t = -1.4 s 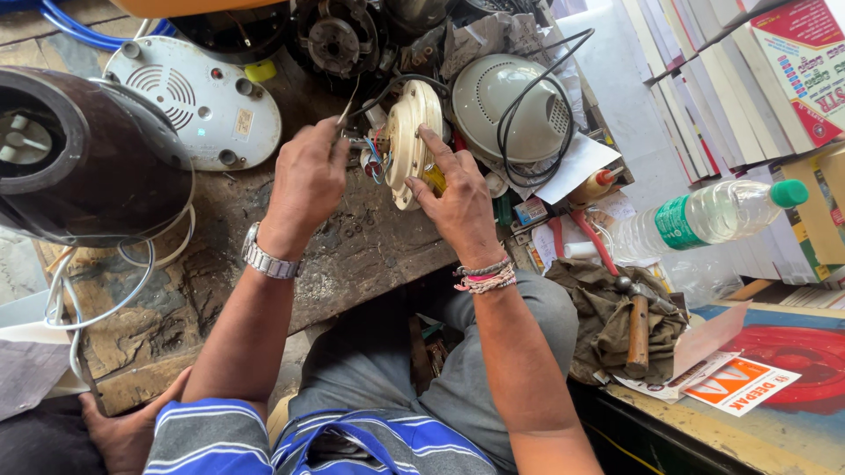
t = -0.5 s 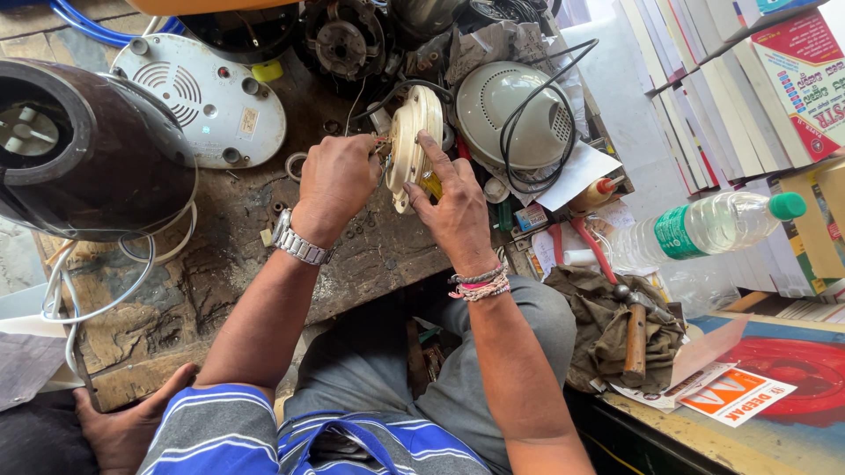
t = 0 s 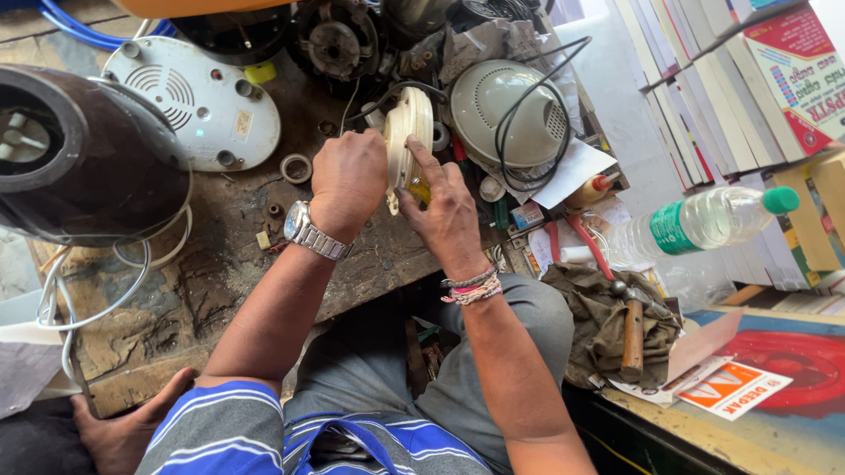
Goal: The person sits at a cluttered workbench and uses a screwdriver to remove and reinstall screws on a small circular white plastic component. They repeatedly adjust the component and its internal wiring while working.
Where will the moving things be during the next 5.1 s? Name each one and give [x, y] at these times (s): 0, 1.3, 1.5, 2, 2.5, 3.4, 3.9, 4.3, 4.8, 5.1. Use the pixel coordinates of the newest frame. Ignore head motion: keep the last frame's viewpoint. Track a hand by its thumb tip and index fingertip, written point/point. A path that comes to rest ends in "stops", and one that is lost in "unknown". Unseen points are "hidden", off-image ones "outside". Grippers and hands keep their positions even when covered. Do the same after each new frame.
round cream-white fan motor housing with wiring: [409, 145] [419, 161] [416, 166] [411, 175] [408, 182] [405, 183] stops
yellow-handled screwdriver: [420, 191] [414, 216] [431, 201] [442, 122] [425, 127] [421, 125] [403, 148] [402, 148] [411, 139] [408, 142]
left hand: [373, 160]/[366, 158] [372, 169]/[371, 142] [376, 171]/[375, 144] [373, 178]/[374, 145] [375, 179]/[375, 145] [376, 179]/[375, 144] [372, 179]/[373, 146] stops
right hand: [396, 195]/[414, 138] [395, 217]/[424, 166] [426, 220]/[434, 166] [431, 116]/[448, 80] [411, 126]/[430, 94] [394, 130]/[432, 78] [399, 132]/[406, 86] [397, 132]/[406, 98] [415, 124]/[417, 97] [408, 128]/[414, 104]

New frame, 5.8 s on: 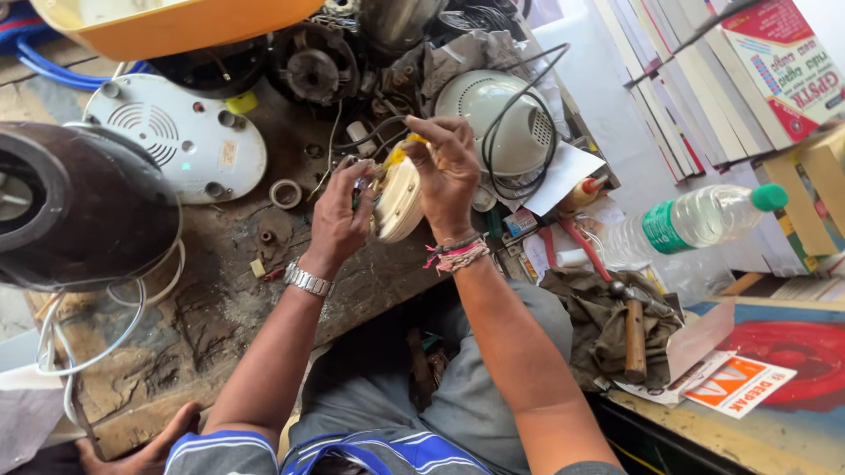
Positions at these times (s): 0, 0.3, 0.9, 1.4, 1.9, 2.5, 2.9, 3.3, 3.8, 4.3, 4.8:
right hand: [406, 140]/[409, 115] [403, 143]/[405, 119] [406, 139]/[404, 114] [394, 144]/[408, 117] [411, 140]/[427, 118] [401, 151]/[416, 133] [400, 148]/[414, 129] [402, 147]/[416, 128] [403, 145]/[416, 114] [416, 141]/[414, 120] [406, 147]/[408, 121]

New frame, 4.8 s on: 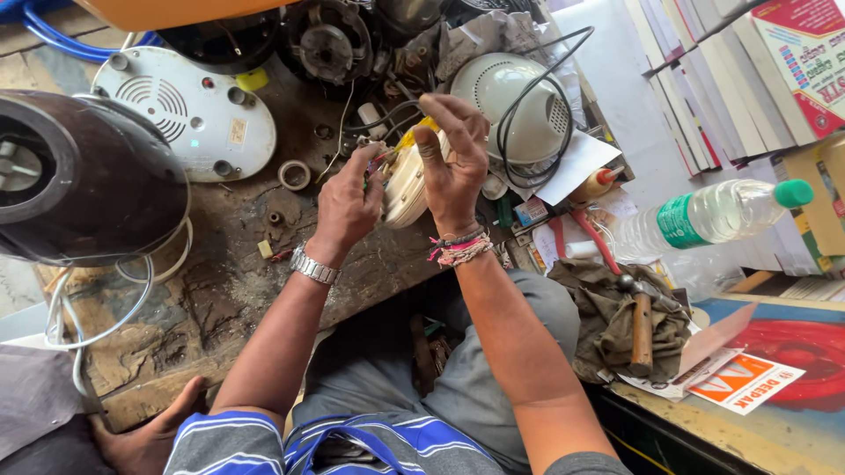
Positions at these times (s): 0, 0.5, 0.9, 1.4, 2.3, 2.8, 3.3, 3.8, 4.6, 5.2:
round cream-white fan motor housing with wiring: [405, 185] [407, 183] [408, 182] [408, 179] [413, 171] [413, 170] [416, 169] [410, 179] stops
yellow-handled screwdriver: [413, 135] [411, 136] [413, 134] [422, 131] [442, 127] [442, 126] [445, 126] [434, 136] [441, 154] hidden
small green-handled screwdriver: hidden hidden hidden hidden hidden hidden hidden [341, 169] [346, 140] [346, 133]
left hand: [378, 173]/[376, 145] [382, 174]/[377, 146] [383, 173]/[377, 145] [380, 171]/[378, 145] [381, 125]/[372, 137] [380, 123]/[370, 142] [375, 128]/[351, 153] [370, 168]/[360, 152] [363, 142]/[362, 153] [368, 131]/[363, 147]
right hand: [420, 129]/[424, 103] [424, 123]/[426, 100] [428, 122]/[427, 97] [439, 121]/[440, 98] [457, 115]/[470, 89] [456, 113]/[462, 92] [453, 119]/[461, 98] [442, 126]/[450, 105] [462, 145]/[473, 125] [433, 190]/[435, 143]

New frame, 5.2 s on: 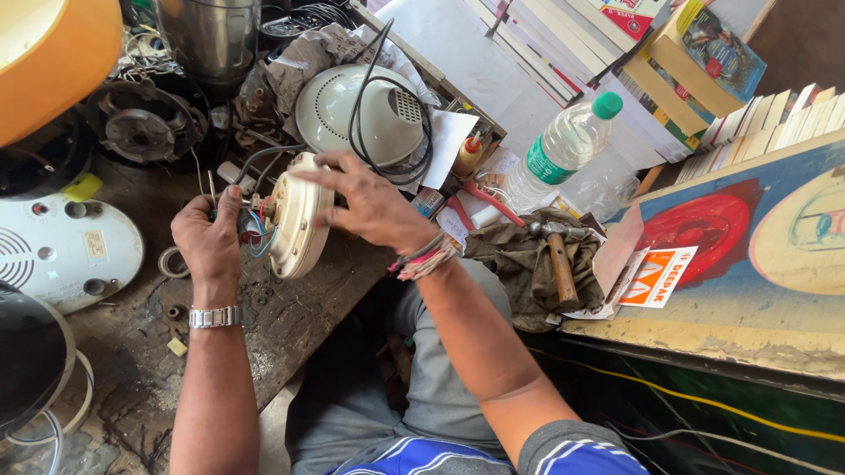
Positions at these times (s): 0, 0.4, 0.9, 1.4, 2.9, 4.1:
small green-handled screwdriver: [213, 198] [196, 188] [229, 198] [260, 208] hidden hidden
left hand: [235, 187]/[238, 204] [201, 205]/[203, 208] [252, 226]/[249, 228] [258, 218]/[253, 228] [266, 225]/[257, 199] [269, 230]/[232, 186]
right hand: [317, 220]/[296, 176] [322, 237]/[294, 193] [313, 239]/[286, 186] [312, 241]/[287, 189] [306, 240]/[279, 187] [320, 145]/[338, 121]

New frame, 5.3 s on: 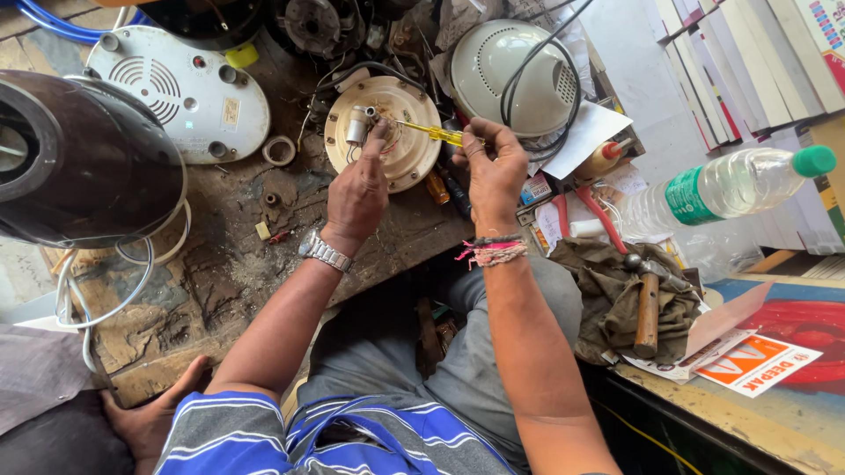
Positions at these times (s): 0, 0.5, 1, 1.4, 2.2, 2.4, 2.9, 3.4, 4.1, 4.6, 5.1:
yellow-handled screwdriver: [441, 133] [428, 149] [424, 149] [427, 140] [426, 145] [419, 145] [423, 142] [425, 139] [525, 102] [535, 129] [463, 147]
small green-handled screwdriver: hidden hidden hidden hidden hidden hidden hidden hidden [398, 235] [395, 223] [379, 240]
left hand: [378, 163]/[377, 121] [375, 160]/[375, 115] [374, 164]/[376, 117] [377, 160]/[379, 113] [378, 163]/[379, 118] [377, 165]/[380, 121] [380, 161]/[383, 121] [379, 161]/[381, 115] [393, 250]/[396, 233] [404, 252]/[393, 222] [402, 244]/[370, 203]
right hand: [466, 128]/[469, 120] [429, 155]/[435, 145] [433, 154]/[437, 149] [420, 148]/[433, 142] [418, 149]/[438, 136] [415, 149]/[436, 132] [417, 148]/[439, 135] [426, 140]/[438, 129] [513, 109]/[522, 100] [514, 127]/[502, 132] [447, 151]/[466, 155]

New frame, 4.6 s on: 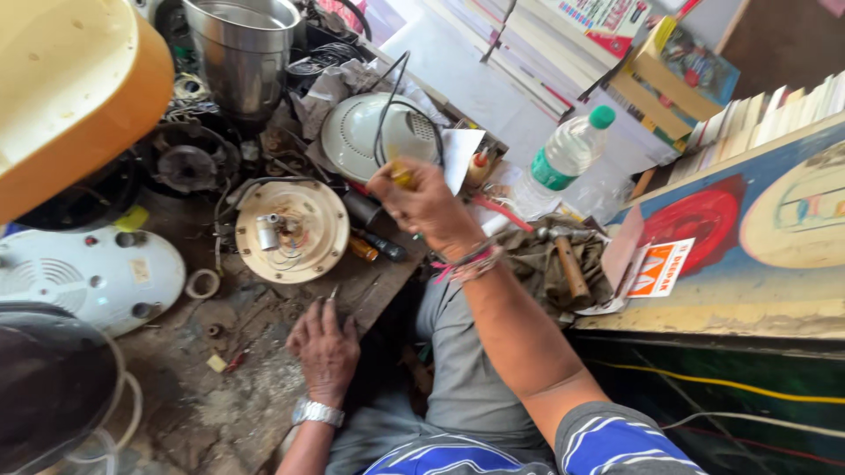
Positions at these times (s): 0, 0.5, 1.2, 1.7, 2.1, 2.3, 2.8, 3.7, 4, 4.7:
round cream-white fan motor housing with wiring: [292, 231] [292, 231] [276, 232] [286, 223] [277, 233] stops
yellow-handled screwdriver: [400, 174] [354, 210] [325, 197] [298, 233] [303, 219] [329, 199] [334, 202] [331, 221] [326, 222] [323, 220]
small green-handled screwdriver: [330, 298] [321, 321] stops
left hand: [351, 319]/[329, 297] [345, 313]/[299, 292] [296, 237]/[278, 236] [298, 246]/[291, 236] [298, 244]/[285, 243] [298, 241]/[284, 240] [293, 232]/[284, 237] [288, 232]/[281, 234] stops
right hand: [382, 181]/[377, 187] [341, 220]/[361, 215] [313, 212]/[308, 198] [316, 226]/[301, 224] [295, 227]/[293, 207] [316, 212]/[323, 199] [327, 217]/[334, 201] [331, 230]/[335, 217] [327, 233]/[326, 217] [324, 235]/[322, 218]

